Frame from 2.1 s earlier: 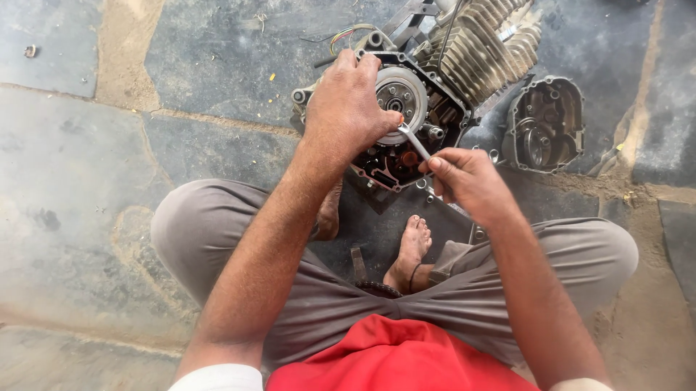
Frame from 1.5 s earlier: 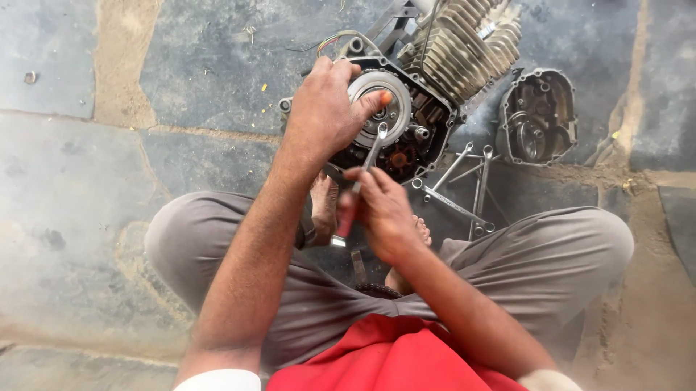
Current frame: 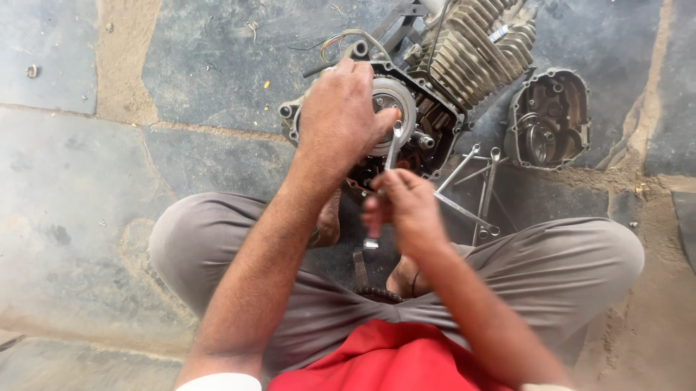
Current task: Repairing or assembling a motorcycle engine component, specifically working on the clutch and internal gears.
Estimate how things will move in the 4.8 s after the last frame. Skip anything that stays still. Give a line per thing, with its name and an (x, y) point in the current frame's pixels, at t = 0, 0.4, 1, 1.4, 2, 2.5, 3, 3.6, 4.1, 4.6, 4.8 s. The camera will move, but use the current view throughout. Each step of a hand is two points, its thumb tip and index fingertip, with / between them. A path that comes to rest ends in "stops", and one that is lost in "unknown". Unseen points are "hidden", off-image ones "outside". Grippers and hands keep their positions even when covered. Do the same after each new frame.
ring spanner with red band: (386, 180) (391, 187) (419, 169) (375, 191) (412, 182) (397, 185) (389, 192) (423, 163) (337, 184) (369, 180) (373, 178)
left hand: (396, 112)/(365, 81) (383, 93)/(370, 70) (378, 116)/(372, 69) (371, 116)/(371, 71) (384, 107)/(375, 69) (384, 121)/(374, 66) (384, 96)/(370, 64) (377, 119)/(374, 69) (379, 120)/(374, 70) (389, 87)/(374, 65) (387, 83)/(373, 65)
right hand: (388, 169)/(376, 183) (393, 178)/(374, 184) (415, 163)/(406, 175) (376, 173)/(363, 188) (407, 168)/(391, 175) (391, 166)/(381, 181) (387, 175)/(369, 177) (416, 158)/(409, 170) (354, 157)/(342, 165) (371, 172)/(356, 159) (373, 173)/(358, 157)

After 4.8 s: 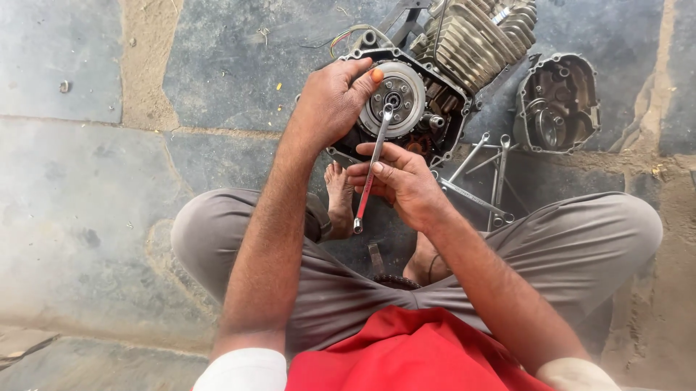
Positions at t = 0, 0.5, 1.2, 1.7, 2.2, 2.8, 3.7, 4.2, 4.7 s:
ring spanner with red band: (374, 166) (421, 160) (425, 157) (346, 162) (345, 150) (414, 152) (429, 161) (437, 166) (418, 172)
left hand: (380, 73)/(367, 59) (378, 84)/(368, 58) (379, 112)/(368, 62) (382, 105)/(367, 56) (380, 71)/(367, 59) (374, 81)/(365, 65) (387, 93)/(371, 71) (377, 96)/(372, 91) (379, 89)/(376, 86)
right hand: (373, 161)/(359, 148) (418, 153)/(404, 153) (416, 148)/(413, 162) (358, 141)/(343, 146) (340, 143)/(332, 144) (409, 146)/(397, 151) (325, 160)/(314, 158) (424, 173)/(412, 176) (420, 177)/(403, 178)

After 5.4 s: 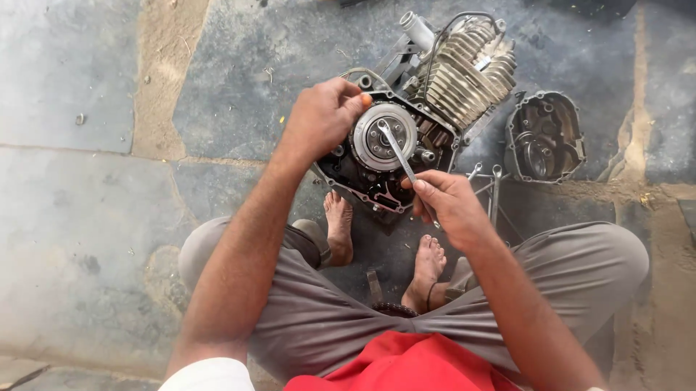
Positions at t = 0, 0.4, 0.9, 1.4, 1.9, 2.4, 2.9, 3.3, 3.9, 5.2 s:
ring spanner with red band: (410, 174) (415, 176) (422, 176) (348, 193) (414, 173) (360, 187) (409, 173) (421, 163) (370, 181) (352, 173)
left hand: (363, 94)/(355, 89) (373, 127)/(362, 104) (369, 131)/(365, 110) (378, 116)/(363, 106) (376, 123)/(361, 108) (373, 131)/(360, 110) (376, 102)/(362, 103) (377, 122)/(363, 107) (380, 104)/(369, 107) (383, 122)/(365, 112)
right hand: (415, 183)/(403, 187) (421, 183)/(411, 188) (423, 181)/(418, 190) (340, 198)/(330, 199) (419, 179)/(405, 180) (355, 192)/(349, 199) (409, 183)/(395, 185) (424, 167)/(417, 177) (364, 186)/(352, 191) (349, 176)/(341, 184)

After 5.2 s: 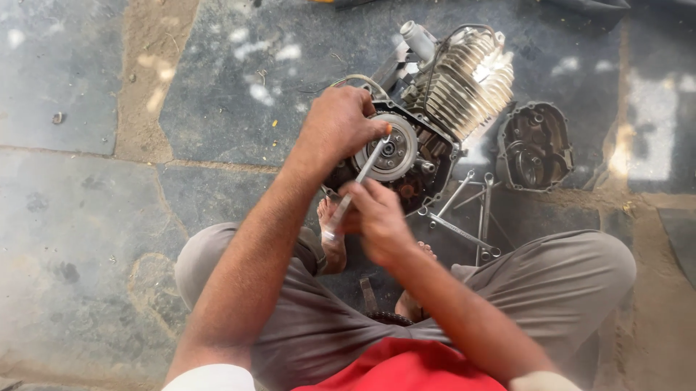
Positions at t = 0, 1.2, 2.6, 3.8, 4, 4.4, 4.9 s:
ring spanner with red band: (358, 182) (373, 190) (365, 210) (435, 192) (397, 217) (365, 210) (428, 195)
left hand: (389, 132)/(369, 121) (391, 130)/(365, 121) (396, 156)/(376, 113) (389, 159)/(385, 101) (387, 160)/(382, 103) (399, 143)/(381, 99) (394, 142)/(383, 90)
right hand: (355, 186)/(346, 193) (372, 190)/(362, 198) (362, 209)/(352, 219) (430, 194)/(427, 203) (394, 212)/(385, 223) (365, 202)/(349, 201) (424, 190)/(412, 198)

